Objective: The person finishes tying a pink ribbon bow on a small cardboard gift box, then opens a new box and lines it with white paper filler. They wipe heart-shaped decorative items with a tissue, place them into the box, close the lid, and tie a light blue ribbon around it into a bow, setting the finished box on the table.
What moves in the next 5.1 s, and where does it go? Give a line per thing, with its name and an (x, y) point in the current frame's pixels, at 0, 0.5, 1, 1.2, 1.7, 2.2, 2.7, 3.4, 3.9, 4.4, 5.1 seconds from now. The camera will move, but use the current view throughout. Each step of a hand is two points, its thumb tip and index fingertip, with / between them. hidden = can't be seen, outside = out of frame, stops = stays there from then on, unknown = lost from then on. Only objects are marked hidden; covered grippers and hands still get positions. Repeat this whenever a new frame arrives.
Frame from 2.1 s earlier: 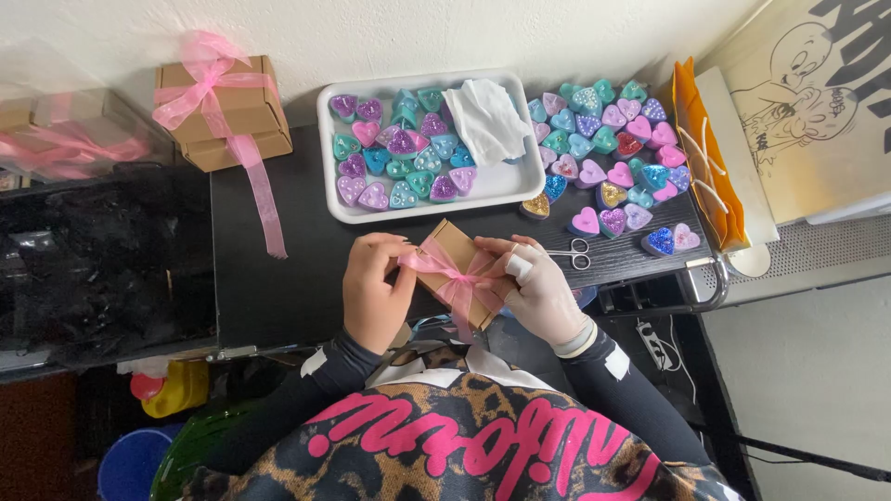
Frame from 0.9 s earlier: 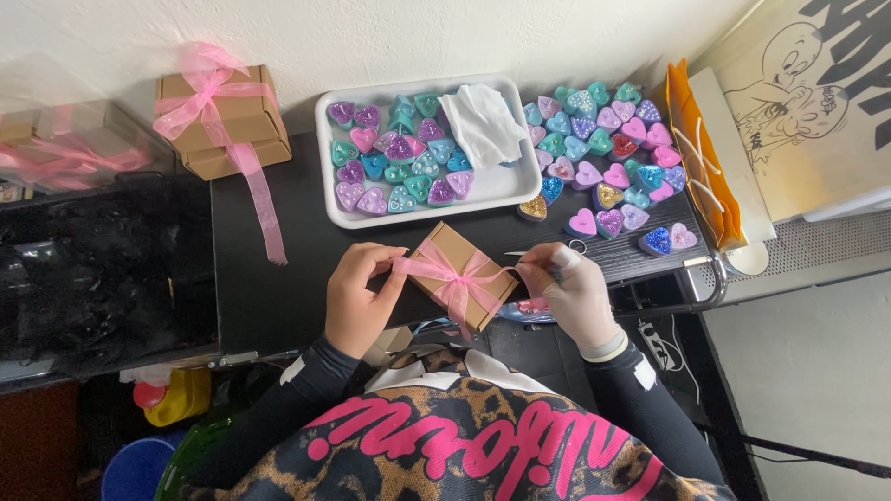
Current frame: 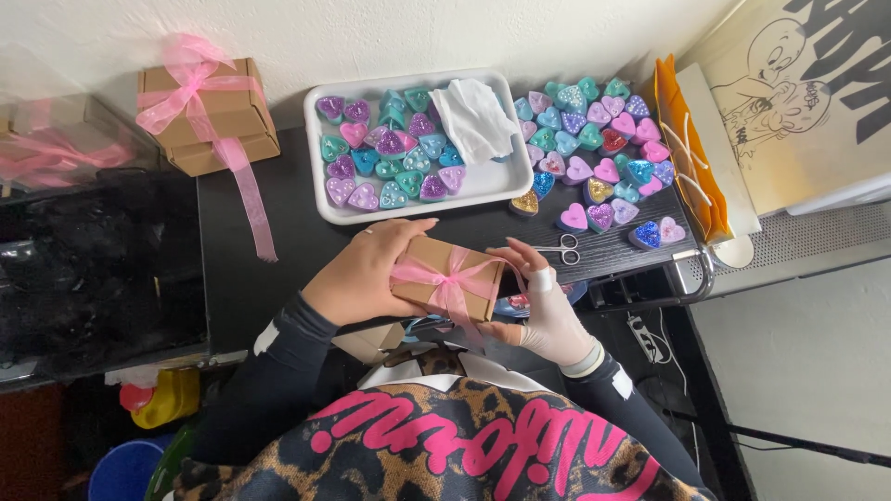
closed cardboard gift box: (447, 280) (222, 207) (216, 84) (208, 76) stops
pink ribbon bow: (448, 281) (218, 210) (213, 73) (208, 65) stops
open cardboard box: hidden hidden hidden hidden hidden hidden hidden hidden (340, 375) (249, 416) (418, 269)
left hand: (425, 313)/(433, 222) (213, 262)/(110, 189) (194, 129)/(111, 32) (187, 120)/(74, 22) (363, 360)/(368, 354) (351, 320)/(343, 315) (339, 318)/(335, 317) (325, 323)/(319, 317) (272, 397)/(280, 371) (89, 461)/(127, 422) (465, 193)/(480, 191)
right hand: (485, 334)/(511, 240) (469, 311)/(471, 261) (468, 313)/(462, 276) (466, 311)/(461, 277) (462, 304)/(457, 274) (463, 303)/(451, 275) (471, 299)/(457, 273) (470, 301)/(457, 274) (469, 306)/(455, 277) (470, 315)/(454, 285) (472, 313)/(476, 260)

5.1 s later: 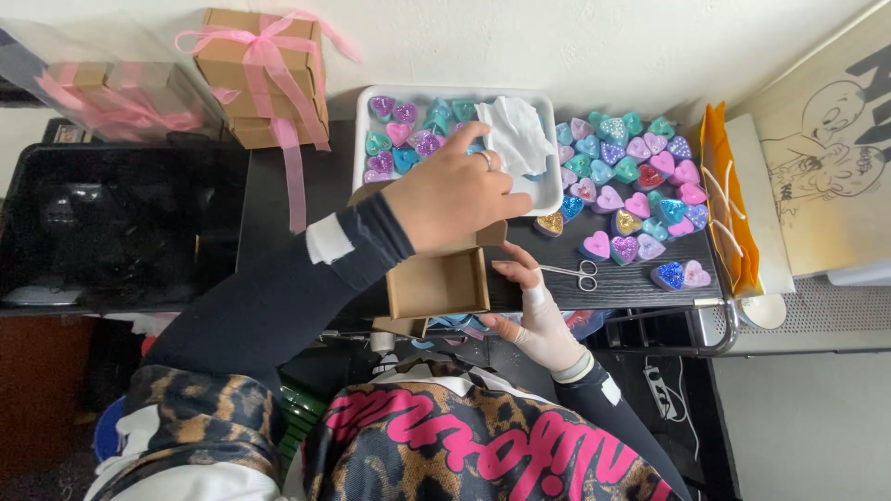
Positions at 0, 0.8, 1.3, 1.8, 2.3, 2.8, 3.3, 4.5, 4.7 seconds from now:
open cardboard box: (437, 271) (440, 248) (414, 238) (420, 249) (409, 243) stops
left hand: (498, 203)/(513, 204) (437, 313)/(444, 292) (425, 306)/(433, 294) (421, 306)/(425, 294) (466, 361)/(482, 341) (535, 319)/(538, 334) (542, 318)/(546, 335) (539, 313)/(549, 333) (537, 312)/(547, 331)
right hand: (484, 321)/(497, 270) (536, 338)/(539, 324) (533, 323)/(531, 314) (517, 311)/(520, 300) (544, 312)/(544, 308) (559, 330)/(562, 311) (556, 324)/(557, 305) (645, 361)/(637, 341) (638, 369)/(620, 334)

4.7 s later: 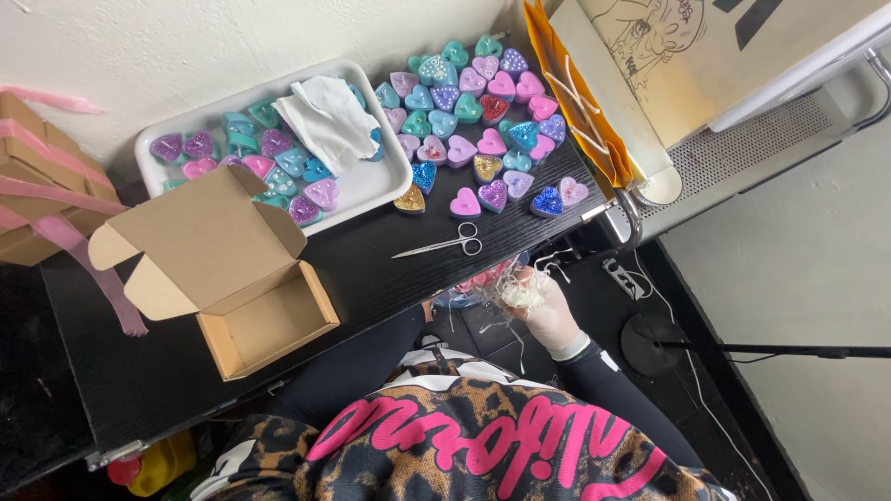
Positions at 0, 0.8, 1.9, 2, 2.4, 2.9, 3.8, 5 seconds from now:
open cardboard box: (246, 288) (246, 288) (246, 288) (246, 288) (246, 288) (246, 288) (246, 288) (308, 269)
white shredded paper filler: (517, 289) (346, 351) (238, 320) (227, 343) (258, 309) (246, 320) (224, 341) (273, 322)
left hand: (448, 276)/(468, 287) (333, 351)/(369, 299) (143, 322)/(244, 274) (106, 322)/(222, 252) (250, 325)/(292, 304) (269, 319)/(308, 284) (207, 344)/(200, 291) (252, 366)/(211, 334)
right hand: (518, 310)/(501, 277) (370, 379)/(338, 359) (259, 351)/(206, 320) (264, 387)/(212, 364) (283, 342)/(217, 300) (269, 367)/(207, 341) (275, 377)/(233, 334) (309, 364)/(277, 330)

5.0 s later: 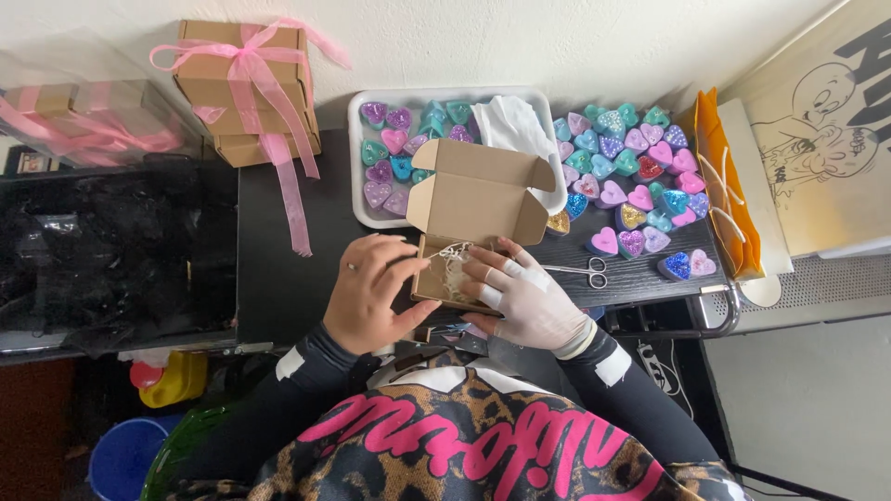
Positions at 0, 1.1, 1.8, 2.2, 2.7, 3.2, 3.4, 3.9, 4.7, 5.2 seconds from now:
white shredded paper filler: (457, 273) (474, 277) (466, 272) (466, 276) stops
left hand: (437, 303)/(427, 262) (451, 324)/(456, 285) (455, 326)/(464, 282) (456, 327)/(458, 293) (457, 327)/(444, 295) (461, 330)/(443, 301) (460, 332)/(444, 299) (459, 330)/(444, 300) (457, 324)/(448, 305) (452, 327)/(445, 310)
right hand: (470, 322)/(462, 281) (477, 329)/(487, 298) (484, 320)/(491, 280) (476, 327)/(472, 292) (486, 325)/(499, 299) (481, 327)/(488, 291) (489, 331)/(498, 296) (486, 330)/(492, 296) (521, 282)/(526, 270) (502, 277)/(509, 267)

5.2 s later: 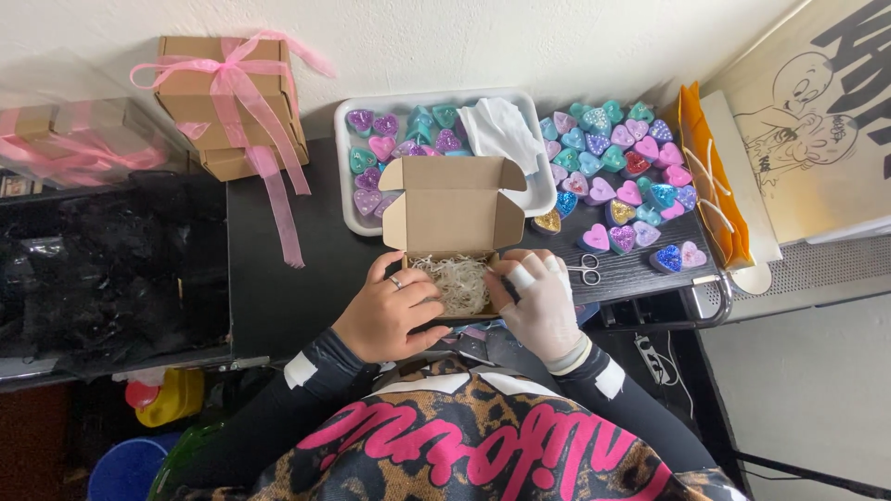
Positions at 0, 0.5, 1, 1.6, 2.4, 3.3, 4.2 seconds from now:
open cardboard box: (451, 250) (457, 248) (454, 249) (451, 253) (319, 256) stops
white shredded paper filler: (455, 284) (463, 283) (458, 283) (446, 288) (333, 288) (322, 289) (322, 289)
white tissue: (500, 131) (500, 131) (500, 131) (500, 131) (500, 131) (490, 145) (516, 283)
left hand: (445, 332)/(436, 315) (447, 331)/(443, 305) (443, 326)/(435, 302) (441, 328)/(420, 319) (333, 337)/(313, 317) (337, 332)/(303, 300) (491, 269)/(469, 208)
right hand: (492, 279)/(499, 269) (482, 323)/(487, 284) (475, 333)/(481, 296) (468, 335)/(472, 302) (518, 299)/(518, 291) (504, 138)/(519, 132) (590, 264)/(581, 261)

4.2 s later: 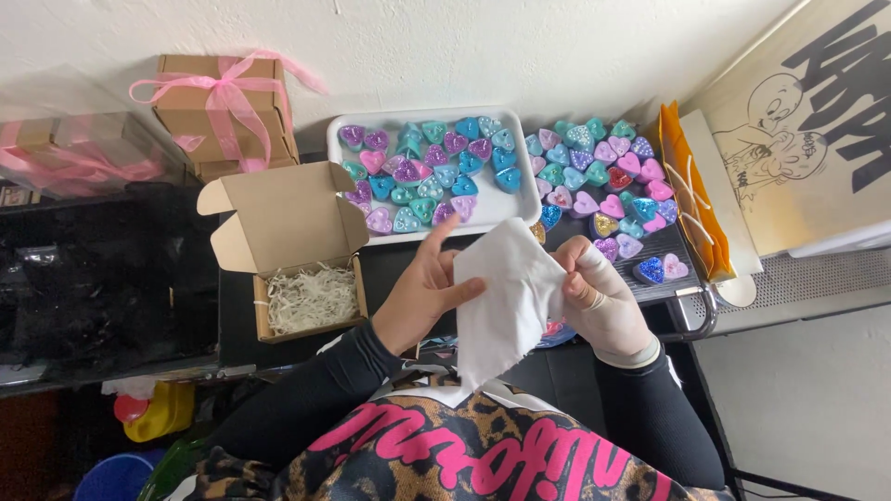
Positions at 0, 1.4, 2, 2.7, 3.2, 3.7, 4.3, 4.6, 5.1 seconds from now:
white tissue: (501, 296) (478, 327) (533, 314) (603, 335) (604, 290) (509, 311) (505, 303) (503, 311) (535, 295)
blue heart-shaped ornament: (508, 180) (508, 180) (508, 180) (534, 212) (556, 238) (500, 294) (485, 300) (466, 296) (475, 307)
left hand: (479, 283)/(458, 224) (474, 299)/(470, 280) (501, 290)/(481, 261) (533, 190)/(513, 162) (558, 258)/(540, 206) (500, 310)/(498, 273) (499, 315)/(477, 285) (481, 309)/(458, 282) (488, 331)/(472, 288)
right hand: (573, 277)/(566, 275) (498, 310)/(480, 279) (536, 336)/(527, 294) (612, 348)/(609, 316) (604, 307)/(599, 274) (519, 297)/(491, 275) (521, 315)/(497, 265) (515, 342)/(490, 292) (553, 286)/(519, 269)

